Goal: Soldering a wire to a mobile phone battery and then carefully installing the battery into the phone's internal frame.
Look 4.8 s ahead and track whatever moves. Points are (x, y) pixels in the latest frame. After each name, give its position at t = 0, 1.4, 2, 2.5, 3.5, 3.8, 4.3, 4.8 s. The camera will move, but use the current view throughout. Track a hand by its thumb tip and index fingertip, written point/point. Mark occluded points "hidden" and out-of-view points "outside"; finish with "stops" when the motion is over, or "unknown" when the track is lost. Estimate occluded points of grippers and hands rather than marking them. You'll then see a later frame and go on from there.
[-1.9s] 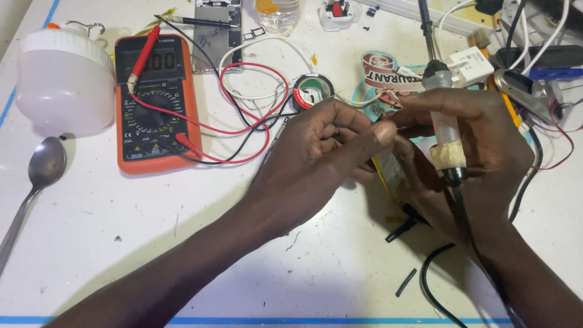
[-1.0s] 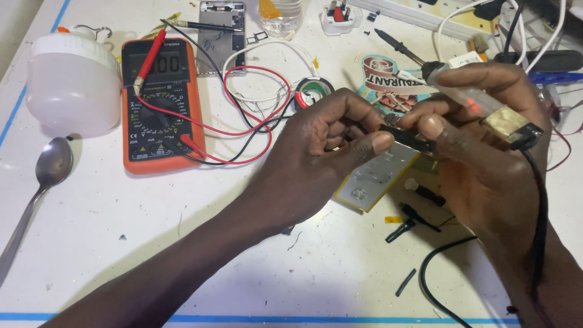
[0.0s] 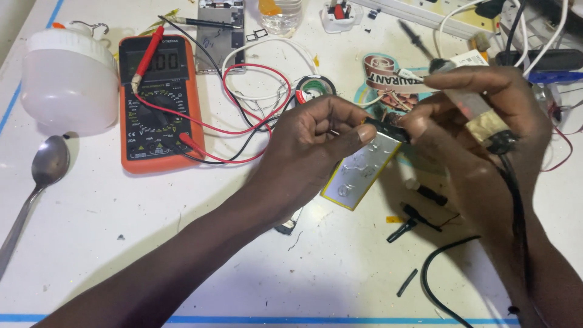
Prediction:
yellow-edged phone battery: (363, 168) (340, 134) (340, 132) (340, 133) (337, 129) stops
soldering iron: (457, 89) (493, 126) (490, 131) (485, 133) (477, 142) stops
left hand: (372, 130)/(367, 126) (347, 105)/(355, 97) (344, 103)/(352, 95) (342, 105)/(351, 98) (339, 100)/(346, 94) (338, 98)/(346, 93) stops
right hand: (416, 119)/(437, 85) (514, 132)/(492, 109) (507, 139)/(488, 113) (502, 141)/(486, 114) (492, 143)/(484, 117) (494, 146)/(483, 118) (499, 153)/(486, 121) (499, 152)/(487, 126)

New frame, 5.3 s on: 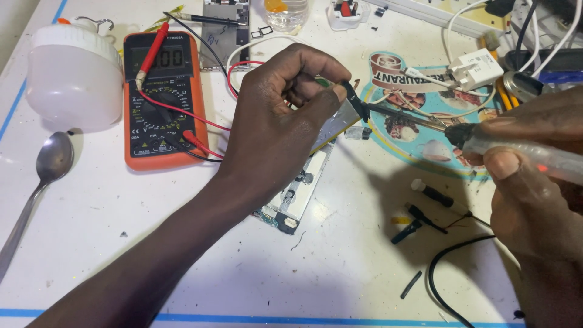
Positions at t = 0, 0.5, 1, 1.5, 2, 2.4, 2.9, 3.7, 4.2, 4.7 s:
yellow-edged phone battery: (335, 124) (334, 121) (333, 122) (332, 121) (332, 121) (333, 120) (356, 145) (359, 140) (366, 157) (373, 171)
soldering iron: (487, 145) (489, 146) (487, 146) (493, 147) (489, 147) (503, 133) (439, 101) (440, 99) (478, 80) (547, 70)
left hand: (338, 93)/(346, 86) (338, 89)/(342, 84) (339, 89)/(343, 84) (337, 88)/(343, 83) (337, 89)/(343, 81) (338, 88)/(344, 82) (368, 111)/(365, 108) (392, 138)/(396, 139) (399, 158)/(399, 164) (405, 182)/(390, 190)
right hand: (505, 150)/(490, 127) (508, 150)/(493, 128) (503, 150)/(490, 128) (513, 148)/(493, 125) (507, 155)/(494, 129) (527, 136)/(507, 108) (393, 135)/(420, 98) (399, 132)/(427, 99) (426, 107)/(459, 82) (491, 83)/(507, 57)

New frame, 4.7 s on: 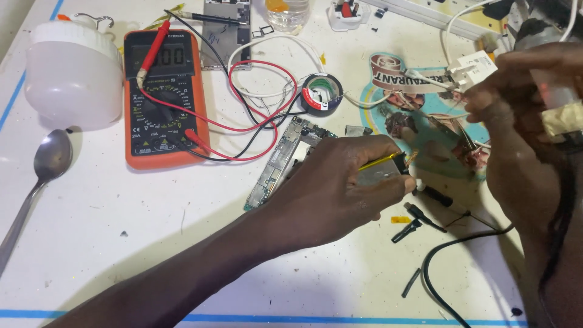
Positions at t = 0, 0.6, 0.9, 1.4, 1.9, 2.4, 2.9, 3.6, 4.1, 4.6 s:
yellow-edged phone battery: (377, 170) (385, 160) (403, 165) (408, 144) (411, 85) (400, 98) (403, 100) (414, 144) (402, 153) (401, 138)
soldering iron: (547, 73) outside (561, 71) (533, 89) (565, 75) (525, 105) (532, 108) (516, 79) (489, 91) (476, 94)
left hand: (409, 182)/(394, 189) (419, 167)/(426, 162) (414, 158)/(426, 154) (419, 157)/(424, 133) (421, 174)/(426, 151) (428, 175)/(420, 167) (420, 165)/(427, 149) (414, 142)/(399, 140) (405, 140)/(393, 142) (403, 141)/(397, 133)
right hand: (491, 85)/(508, 60) (510, 70)/(545, 47) (499, 73)/(523, 52) (468, 97)/(476, 85) (498, 128)/(532, 79) (449, 180)/(505, 126) (455, 166)/(449, 145) (440, 137)/(506, 72) (427, 129)/(483, 92) (421, 137)/(474, 97)

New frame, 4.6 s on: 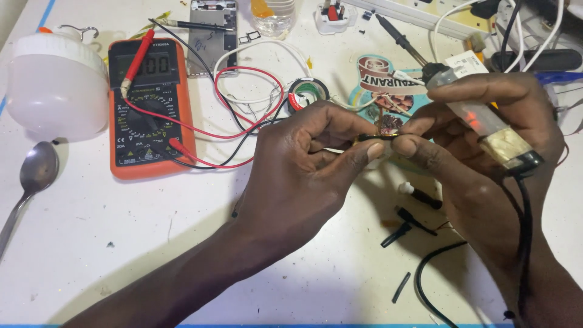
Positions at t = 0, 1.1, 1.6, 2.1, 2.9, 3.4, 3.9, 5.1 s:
yellow-edged phone battery: (381, 142) (393, 152) (402, 125) (395, 131) (415, 108) (387, 126) (353, 149) (304, 171)
soldering iron: (454, 96) (422, 95) (466, 84) (464, 90) (488, 72) (431, 88) (390, 116) (332, 146)
phone internal frame with circuit board: (283, 218) (283, 218) (283, 218) (283, 218) (283, 218) (319, 159) (302, 167) (286, 167)
left hand: (381, 145)/(375, 137) (345, 140)/(351, 134) (356, 112)/(361, 116) (353, 115)/(354, 119) (319, 99)/(301, 112) (304, 200)/(303, 162) (261, 181)/(291, 134) (248, 172)/(284, 146)
right hand: (403, 140)/(452, 99) (386, 185)/(414, 102) (387, 144)/(442, 94) (390, 151)/(438, 110) (394, 141)/(467, 78) (377, 152)/(408, 93) (347, 178)/(362, 120) (297, 197)/(302, 162)

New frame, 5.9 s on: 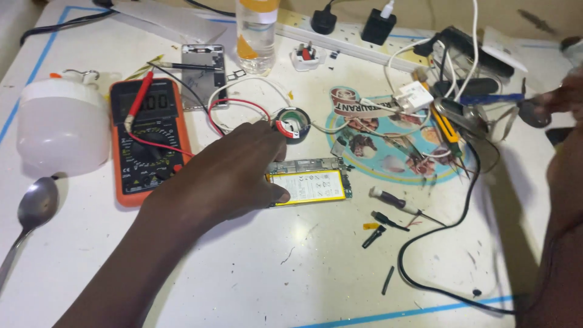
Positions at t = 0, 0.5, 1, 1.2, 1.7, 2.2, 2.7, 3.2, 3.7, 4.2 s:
black smartphone: (558, 138) (558, 138) outside outside outside outside outside outside outside outside
left hand: (280, 201)/(273, 172) (283, 203)/(277, 171) (285, 200)/(277, 170) (283, 204)/(276, 172) (284, 203)/(274, 177) (285, 201)/(278, 174) (285, 202)/(282, 168) (286, 199)/(281, 171) (286, 199)/(279, 171) (318, 178)/(305, 149)
right hand: outside/(565, 78) outside (551, 152)/(581, 139) (565, 161)/(577, 152) outside outside outside outside outside outside

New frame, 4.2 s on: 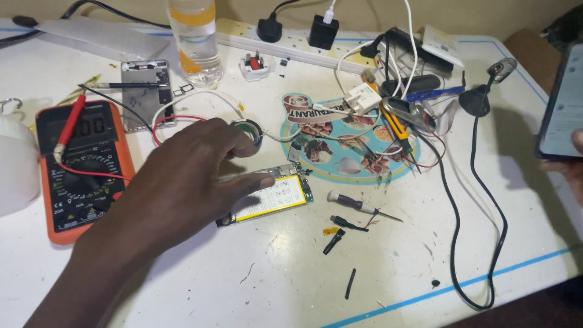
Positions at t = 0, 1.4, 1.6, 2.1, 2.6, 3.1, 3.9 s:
black smartphone: (565, 100) (236, 148) (236, 146) (242, 145) (226, 151) (189, 274) (15, 314)
left hand: (267, 186)/(254, 158) (188, 82)/(212, 96) (226, 144)/(219, 96) (154, 67)/(226, 50) (119, 51)/(214, 45) outside/(72, 20) (219, 198)/(220, 169)
right hand: (559, 138)/(551, 110) (255, 218)/(249, 156) (259, 215)/(252, 151) (263, 212)/(254, 148) (277, 171)/(225, 157) (209, 319)/(173, 249) (288, 220)/(272, 174)

